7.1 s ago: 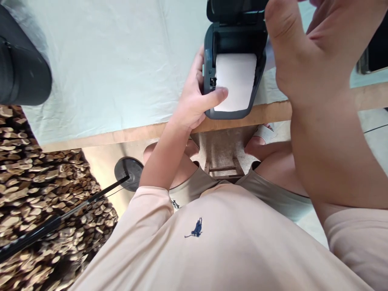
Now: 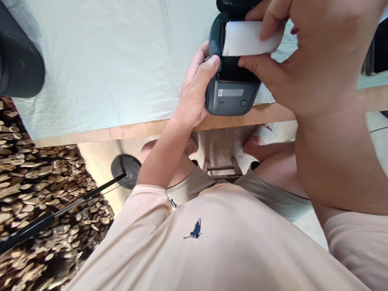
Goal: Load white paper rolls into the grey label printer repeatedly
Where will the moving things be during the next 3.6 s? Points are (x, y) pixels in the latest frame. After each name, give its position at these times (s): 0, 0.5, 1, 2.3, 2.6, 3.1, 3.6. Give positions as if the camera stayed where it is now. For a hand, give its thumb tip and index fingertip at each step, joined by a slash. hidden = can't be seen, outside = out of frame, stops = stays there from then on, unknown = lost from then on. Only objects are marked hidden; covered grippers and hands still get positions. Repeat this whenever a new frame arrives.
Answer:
white paper roll with narrow core: (250, 38) (253, 34) (237, 54) (236, 69) (234, 85) (231, 93) (230, 101)
left hand: (215, 56)/(234, 45) (214, 57)/(232, 41) (213, 55)/(229, 45) (230, 87)/(212, 27) (224, 81)/(208, 28) (214, 67)/(212, 15) (227, 68)/(229, 44)
right hand: (257, 65)/(268, 36) (273, 60)/(275, 30) (259, 61)/(254, 46) unknown

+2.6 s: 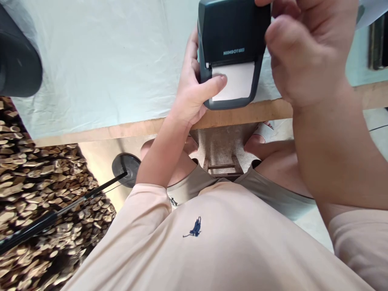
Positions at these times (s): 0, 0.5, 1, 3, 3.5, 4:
grey label printer: (230, 57) (232, 56) (234, 60) (237, 64) (227, 50) (229, 51)
white paper roll with narrow core: (234, 81) (231, 90) (230, 97) (242, 59) (309, 7) (289, 7)
left hand: (224, 77)/(207, 20) (213, 62)/(210, 6) (226, 63)/(229, 37) (201, 67)/(230, 36) (199, 35)/(232, 29) (201, 34)/(239, 28)
right hand: (279, 33)/(259, 5) (274, 27)/outside (252, 68)/outside (255, 57)/(247, 26) outside (278, 35)/outside

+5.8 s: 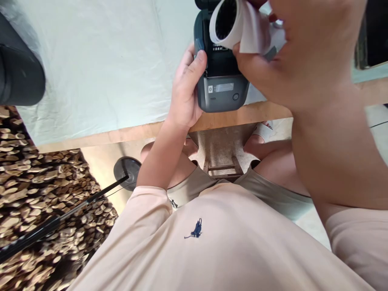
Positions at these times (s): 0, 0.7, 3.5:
grey label printer: (222, 66) (210, 55) (206, 64)
white paper roll with wide core: (239, 26) (213, 49) (204, 101)
left hand: (204, 51)/(220, 41) (178, 39)/(232, 31) (176, 55)/(212, 54)
right hand: outside/(250, 15) (314, 27)/(240, 63) (222, 54)/outside

